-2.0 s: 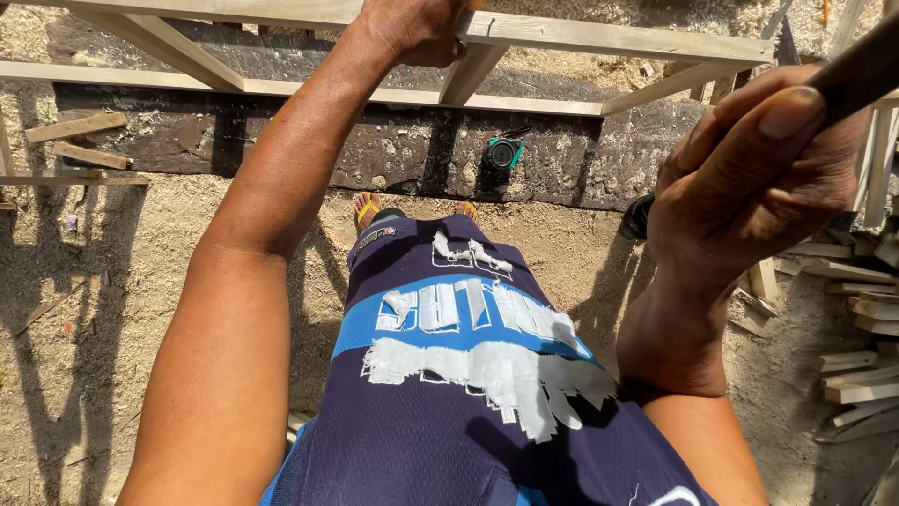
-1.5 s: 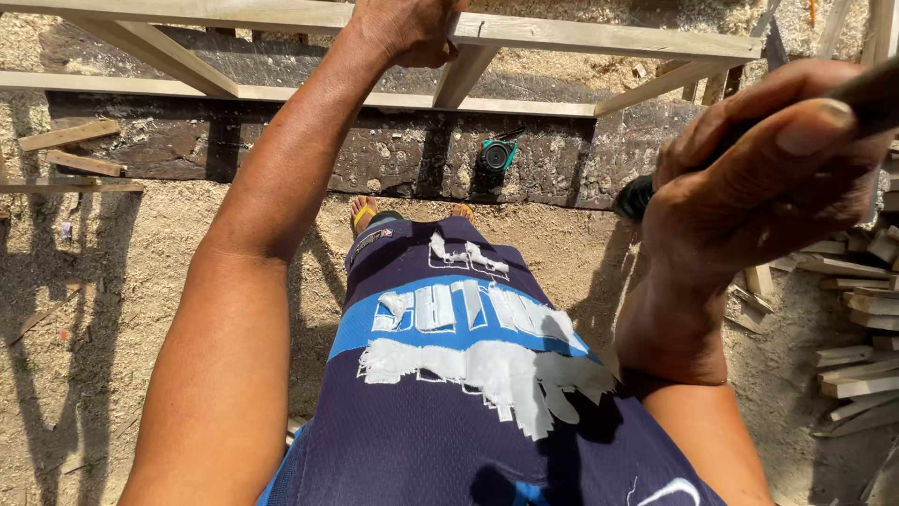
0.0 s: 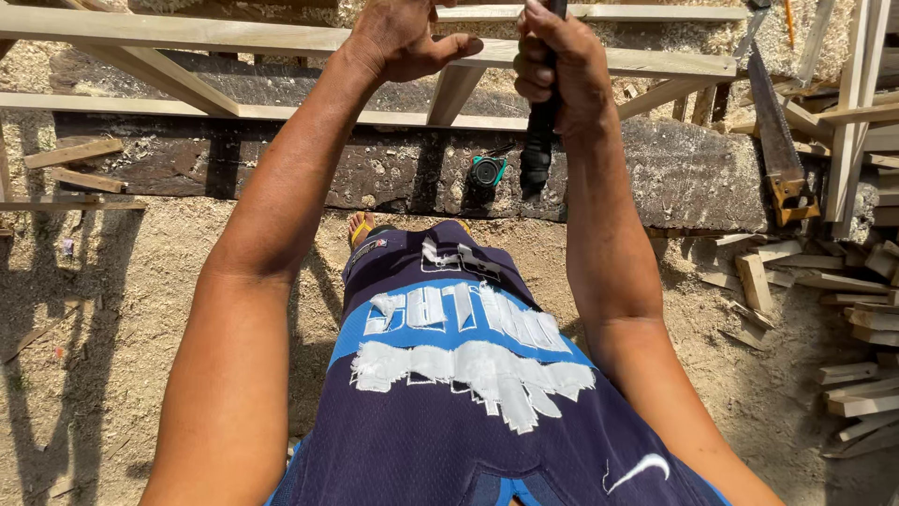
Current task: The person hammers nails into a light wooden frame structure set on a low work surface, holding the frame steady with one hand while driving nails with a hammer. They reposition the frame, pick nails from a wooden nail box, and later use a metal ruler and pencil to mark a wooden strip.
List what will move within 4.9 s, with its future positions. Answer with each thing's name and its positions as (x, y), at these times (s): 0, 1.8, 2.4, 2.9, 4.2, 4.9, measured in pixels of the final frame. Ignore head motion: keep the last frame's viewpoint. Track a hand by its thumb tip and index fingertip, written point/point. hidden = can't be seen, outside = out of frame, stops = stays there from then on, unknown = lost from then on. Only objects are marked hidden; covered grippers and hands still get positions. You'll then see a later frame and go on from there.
claw hammer with black wrapped handle: (545, 77) (553, 44) (651, 64) (710, 71) (545, 61) (682, 33)
small metal nail: hidden (454, 17) (472, 40) (472, 45) (483, 45) (483, 45)
left hand: (471, 45)/(446, 13) outside (465, 26)/(483, 30) (460, 33)/(481, 33) (491, 73)/(430, 48) (501, 81)/(438, 56)
right hand: (535, 12)/(532, 41) outside (628, 69)/(633, 87) (675, 76)/(676, 72) (557, 102)/(565, 99) (670, 57)/(699, 38)

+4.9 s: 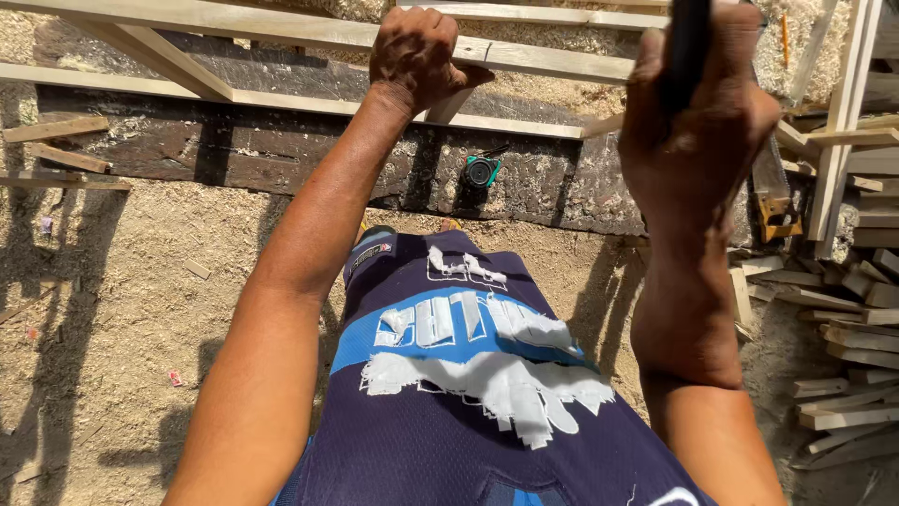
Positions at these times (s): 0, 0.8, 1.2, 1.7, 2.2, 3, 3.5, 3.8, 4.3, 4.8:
claw hammer with black wrapped handle: (687, 49) (543, 80) (537, 86) (658, 156) (550, 91) (437, 19) (390, 6) (478, 65) (429, 56) (429, 50)
light wooden ladder-like frame: (449, 82) (449, 86) (448, 84) (462, 75) (485, 68) (472, 74) (472, 74) (472, 74) (483, 70) (469, 69)
small metal nail: hidden hidden hidden hidden hidden hidden outside outside (336, 12) (348, 30)
left hand: (503, 83)/(440, 54) (499, 84)/(437, 56) (497, 79)/(442, 49) (369, 75)/(310, 46) (488, 61)/(475, 24) (408, 6)/(404, 6) outside unknown
right hand: (674, 72)/(704, 55) (557, 118)/(561, 105) (556, 113)/(557, 109) (628, 161)/(628, 182) (553, 4)/(536, 13) outside outside outside (420, 68)/(435, 115) (402, 56)/(422, 101)

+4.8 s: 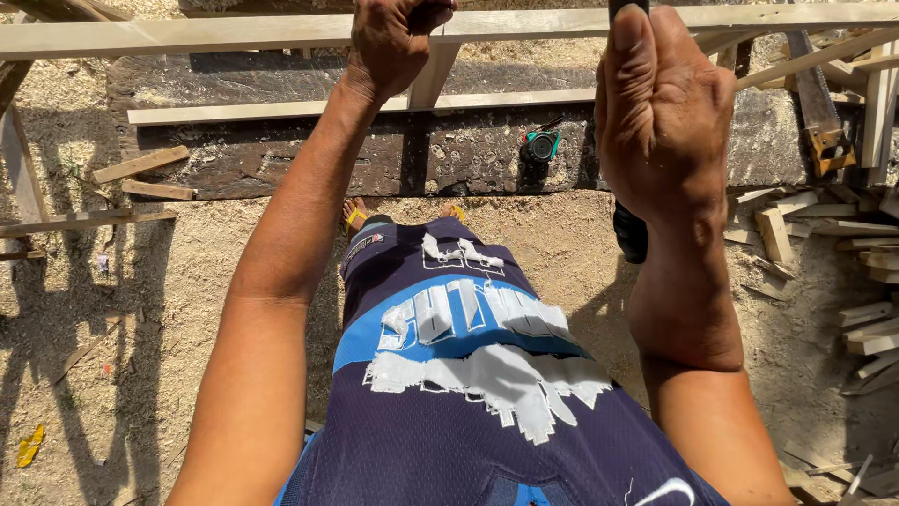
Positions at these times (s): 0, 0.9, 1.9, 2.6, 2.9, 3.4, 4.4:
claw hammer with black wrapped handle: (627, 28) (610, 47) (522, 64) (524, 58) (524, 57) (692, 75) (781, 28)
light wooden ladder-like frame: (562, 45) (556, 45) (557, 42) (552, 37) stops
left hand: (439, 5)/(448, 8) (432, 6)/(438, 19) (422, 50)/(413, 24) (413, 43)/(401, 17) (414, 45)/(404, 23) (419, 52)/(414, 21) (418, 53)/(413, 28)
right hand: (616, 37)/(595, 79) (597, 52)/(585, 24) (520, 79)/(533, 113) (516, 77)/(530, 109) (517, 75)/(530, 109) (700, 20)/(650, 32) (756, 18)/(698, 49)

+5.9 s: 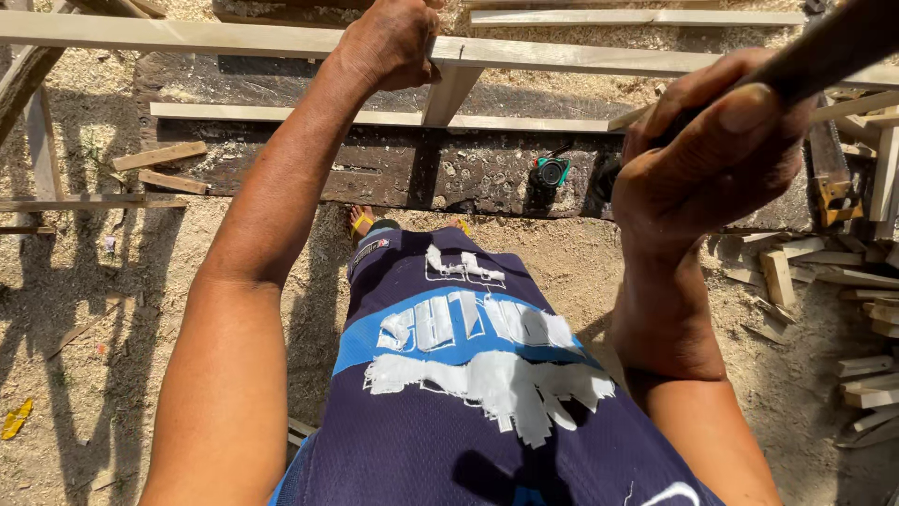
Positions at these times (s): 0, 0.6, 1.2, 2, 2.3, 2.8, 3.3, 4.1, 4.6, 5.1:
claw hammer with black wrapped handle: (801, 70) (557, 64) (509, 83) (547, 42) (557, 29) (552, 63) (604, 65) (688, 68) (790, 95) (599, 57)
light wooden ladder-like frame: (562, 77) (570, 75) (571, 73) (595, 72) (595, 72) (595, 72) (590, 67) (584, 65) (575, 69) (579, 71)
small metal nail: hidden hidden hidden hidden hidden (457, 4) (481, 34) stops
left hand: (435, 73)/(412, 59) (442, 78)/(422, 55) (439, 77)/(415, 56) (519, 4)/(512, 12) outside/(519, 3) outside (488, 20)/(491, 24) (490, 28)/(489, 32) (488, 31)/(485, 36) (479, 60)/(477, 26)
right hand: (701, 113)/(661, 114) (539, 100)/(546, 112) (499, 104)/(517, 122) outside outside outside (625, 74)/(593, 125) (713, 97)/(648, 124) (833, 112)/(702, 145) (616, 68)/(585, 130)

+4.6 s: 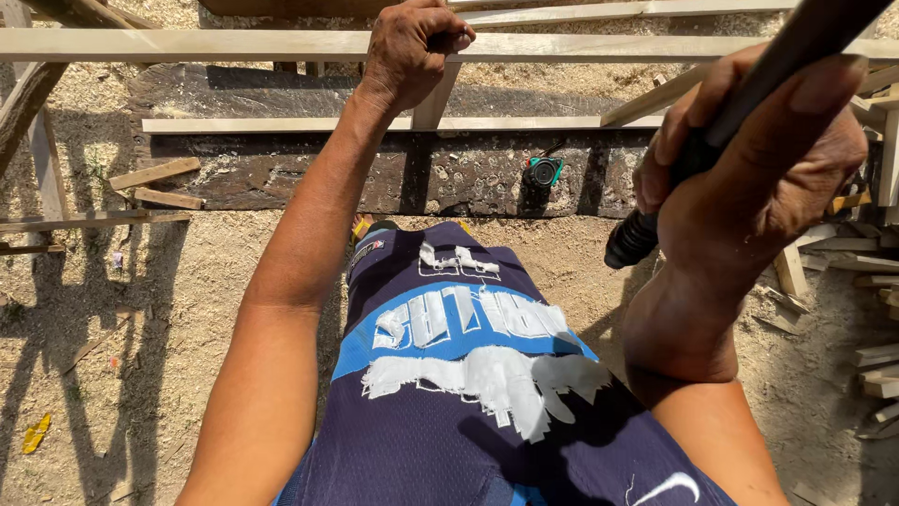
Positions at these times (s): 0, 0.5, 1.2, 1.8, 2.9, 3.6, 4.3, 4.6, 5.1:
claw hammer with black wrapped handle: (751, 91) (570, 58) (526, 54) (610, 29) (729, 55) (533, 64) (528, 111) (499, 36) outside
light wooden ladder-like frame: (555, 67) (558, 70) (553, 67) (553, 68) (557, 72) (556, 75) (548, 73) (540, 69) (419, 61)
left hand: (466, 33)/(464, 39) (459, 63)/(455, 29) (475, 72)/(442, 18) (481, 77)/(443, 29) (483, 80)/(433, 11) (484, 84)/outside (418, 72)/(401, 7) (402, 52)/outside outside
right hand: (792, 108)/(670, 144) (586, 68)/(562, 131) (537, 54)/(534, 117) (649, 67)/(602, 107) (623, 95)/(585, 120) (549, 88)/(535, 125) (519, 150)/(526, 155) (479, 73)/(492, 63) outside

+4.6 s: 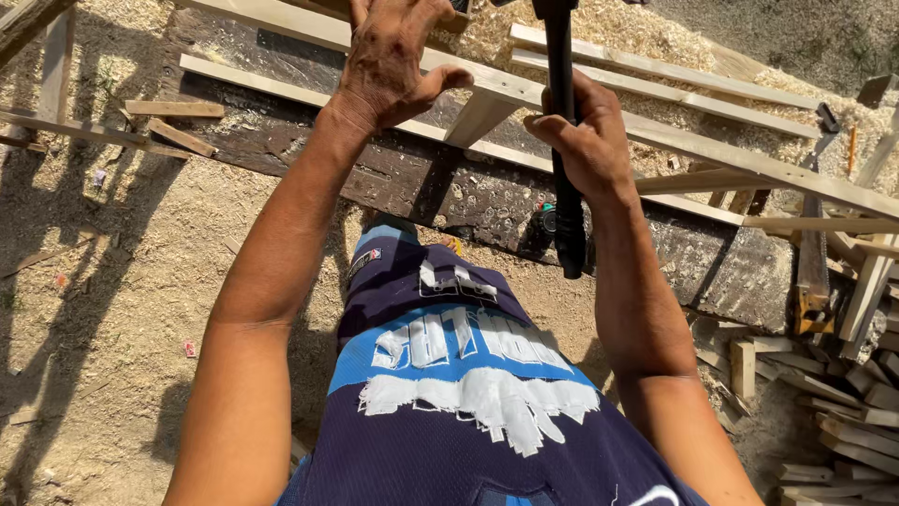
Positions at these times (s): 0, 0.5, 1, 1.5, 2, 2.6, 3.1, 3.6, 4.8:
claw hammer with black wrapped handle: (562, 91) outside outside outside outside outside outside outside hidden
light wooden ladder-like frame: (590, 134) (492, 103) (438, 63) (440, 43) (552, 71) (591, 100) (618, 152) (720, 206) (827, 176)
left hand: (464, 74)/(446, 14) outside (366, 4)/outside outside outside (579, 125)/(574, 73) (657, 184)/(642, 154) (726, 235)/(714, 192) outside/(898, 261)
right hand: (531, 118)/(546, 112) outside outside outside (497, 25)/(500, 8) (668, 221)/(681, 218) (686, 250)/(688, 247) (896, 314)/(891, 316) unknown

